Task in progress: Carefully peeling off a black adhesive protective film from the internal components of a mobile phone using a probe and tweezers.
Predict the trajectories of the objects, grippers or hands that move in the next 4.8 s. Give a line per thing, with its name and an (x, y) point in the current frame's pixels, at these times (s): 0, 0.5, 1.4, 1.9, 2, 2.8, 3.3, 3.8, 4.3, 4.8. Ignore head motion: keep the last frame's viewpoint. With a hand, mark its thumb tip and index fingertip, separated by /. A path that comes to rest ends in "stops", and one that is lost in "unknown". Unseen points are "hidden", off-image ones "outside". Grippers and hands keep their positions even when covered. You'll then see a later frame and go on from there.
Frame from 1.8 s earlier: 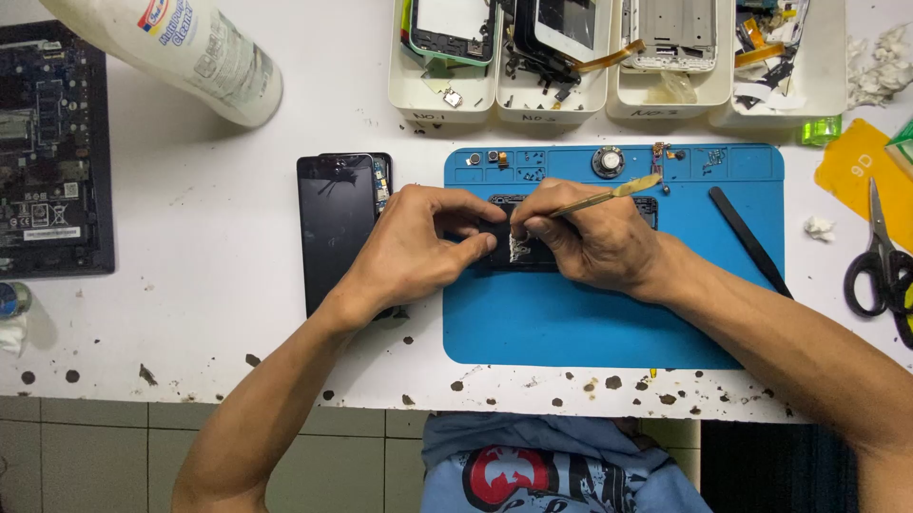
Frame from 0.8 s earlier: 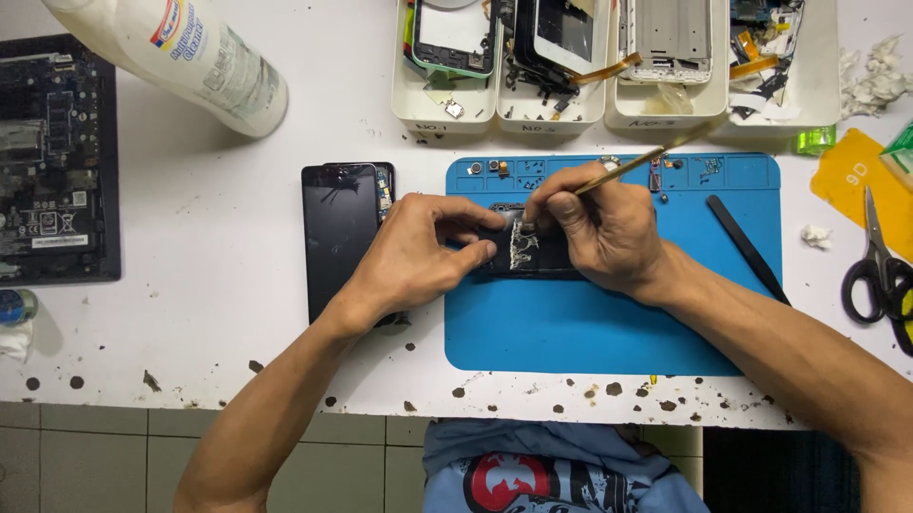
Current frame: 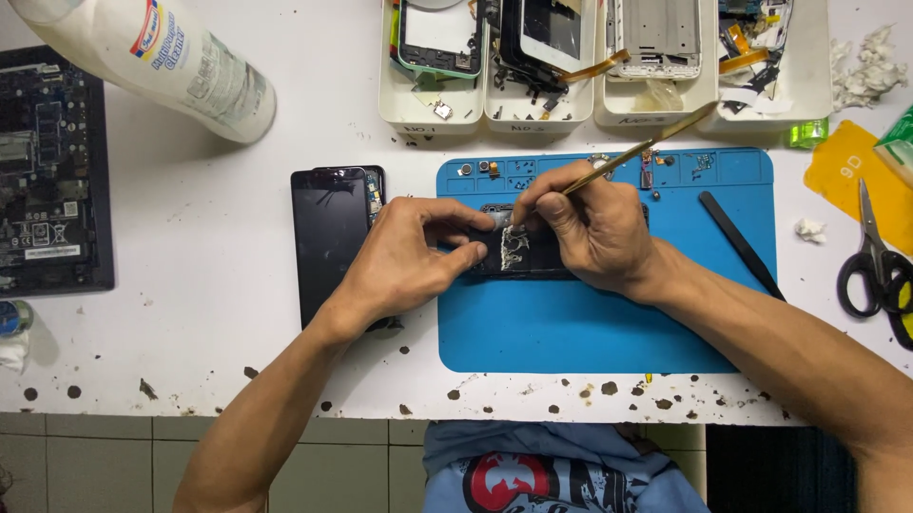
brass metal probe tool: (611, 165) (585, 200) (579, 189) (600, 178) (587, 189) (577, 185) (571, 177) (599, 164) (591, 197) (579, 216)
right hand: (536, 194)/(520, 200) (513, 214)/(501, 221) (517, 208)/(505, 212) (531, 199)/(513, 203) (517, 205)/(503, 208) (514, 199)/(503, 200) (519, 194)/(508, 201) (539, 190)/(524, 195) (520, 210)/(505, 217) (512, 225)/(500, 228)

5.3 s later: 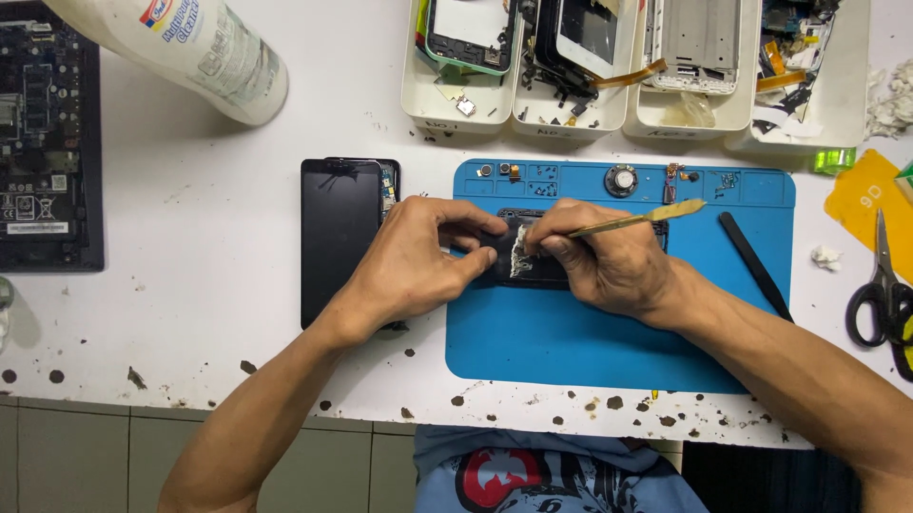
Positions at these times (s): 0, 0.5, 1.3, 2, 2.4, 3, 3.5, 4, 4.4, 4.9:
brass metal probe tool: (615, 225) (623, 233) (605, 246) (613, 245) (606, 246) (617, 237) (616, 249) (607, 265) (607, 261) (615, 257)
right hand: (541, 236)/(527, 238) (541, 241)/(524, 243) (529, 251)/(514, 249) (535, 251)/(518, 252) (529, 255)/(516, 256) (532, 251)/(515, 255) (532, 257)/(515, 257) (530, 268)/(513, 271) stops

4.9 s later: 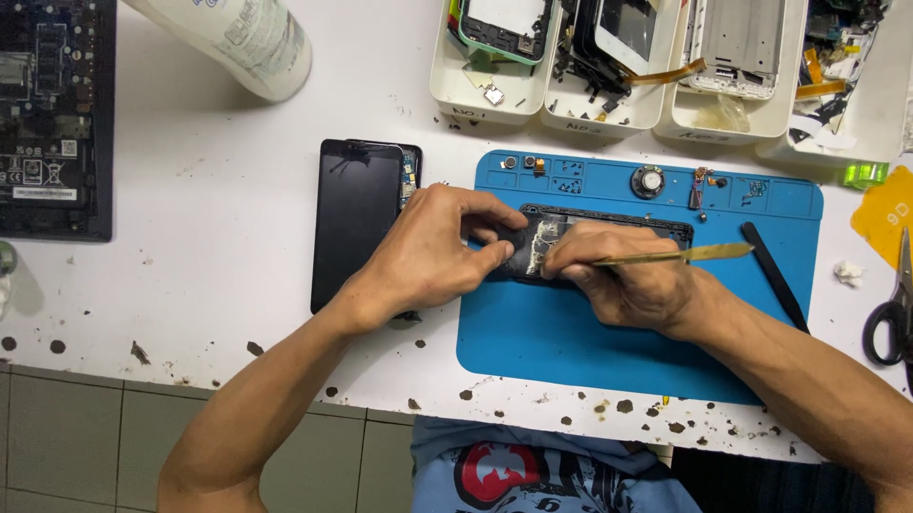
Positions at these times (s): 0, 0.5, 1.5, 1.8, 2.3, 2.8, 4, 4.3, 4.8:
brass metal probe tool: (646, 258) (643, 262) (641, 251) (634, 255) (645, 239) (647, 250) (646, 244) (630, 266) (640, 259)

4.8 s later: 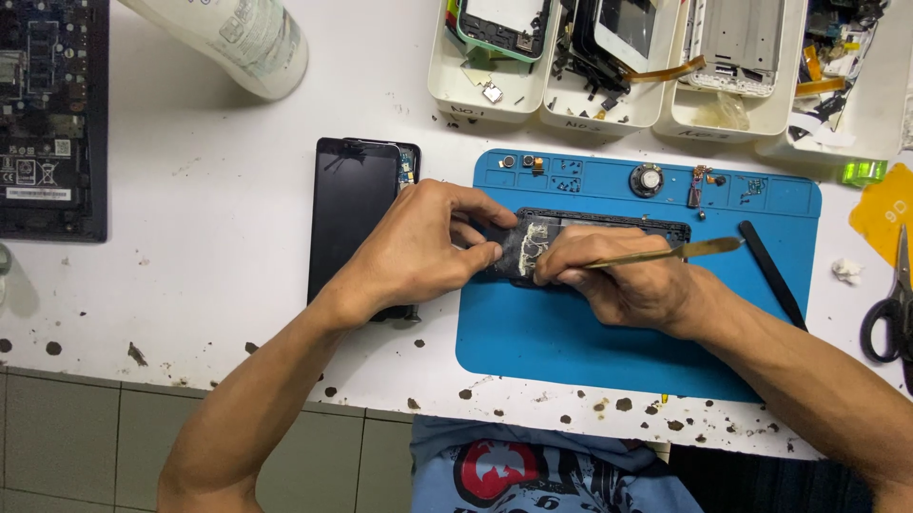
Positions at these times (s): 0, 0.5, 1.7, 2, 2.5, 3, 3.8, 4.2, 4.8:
brass metal probe tool: (639, 258) (633, 266) (633, 259) (655, 244) (643, 242) (654, 225) (661, 205) (652, 202) (640, 198)
right hand: (558, 270)/(536, 274) (548, 271)/(531, 276) (551, 259)/(532, 261) (563, 251)/(544, 251) (558, 245)/(540, 245) (569, 234)/(551, 234) (575, 210)/(560, 212) (572, 206)/(555, 208) (564, 206)/(547, 210)

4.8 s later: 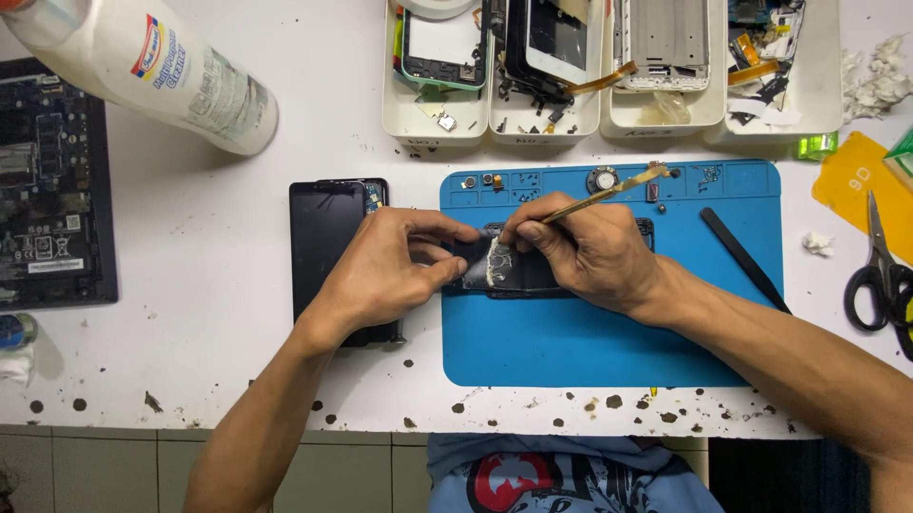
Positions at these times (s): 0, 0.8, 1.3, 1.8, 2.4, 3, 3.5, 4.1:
brass metal probe tool: (586, 202) (600, 190) (620, 167) (619, 159) (607, 180) (601, 205) (607, 203) (593, 217)
left hand: (461, 268)/(478, 235) (465, 265)/(479, 232) (459, 263)/(469, 233) (473, 254)/(480, 229) (461, 257)/(470, 236) stops
right hand: (518, 219)/(504, 224) (531, 205)/(515, 215) (551, 190)/(534, 200) (547, 190)/(534, 195) (536, 201)/(528, 202) (520, 221)/(515, 224) (532, 214)/(526, 217) (517, 224)/(511, 229)

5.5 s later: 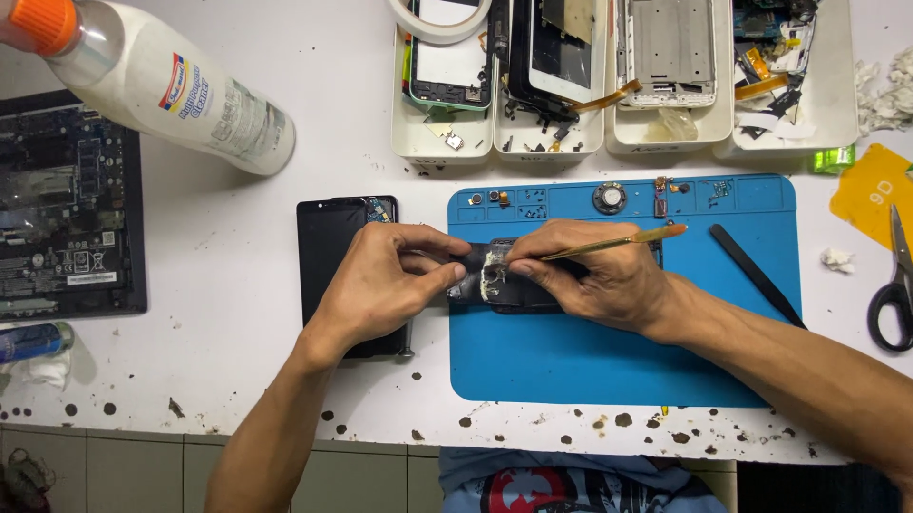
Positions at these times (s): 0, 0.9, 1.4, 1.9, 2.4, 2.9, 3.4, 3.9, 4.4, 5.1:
brass metal probe tool: (593, 247) (609, 244) (594, 253) (600, 238) (596, 251) (593, 236) (623, 165) (615, 170) (595, 232) (634, 164)
left hand: (460, 276)/(467, 250) (454, 279)/(464, 253) (451, 281)/(461, 255) (451, 282)/(461, 254) (448, 281)/(461, 253) (445, 283)/(457, 254) (442, 284)/(453, 255) stops
right hand: (517, 253)/(511, 260) (519, 256)/(513, 261) (514, 264)/(505, 273) (518, 258)/(510, 265) (513, 273)/(508, 280) (519, 267)/(511, 271) (558, 190)/(548, 191) (545, 199)/(539, 199) (515, 242)/(504, 238) (574, 193)/(552, 191)

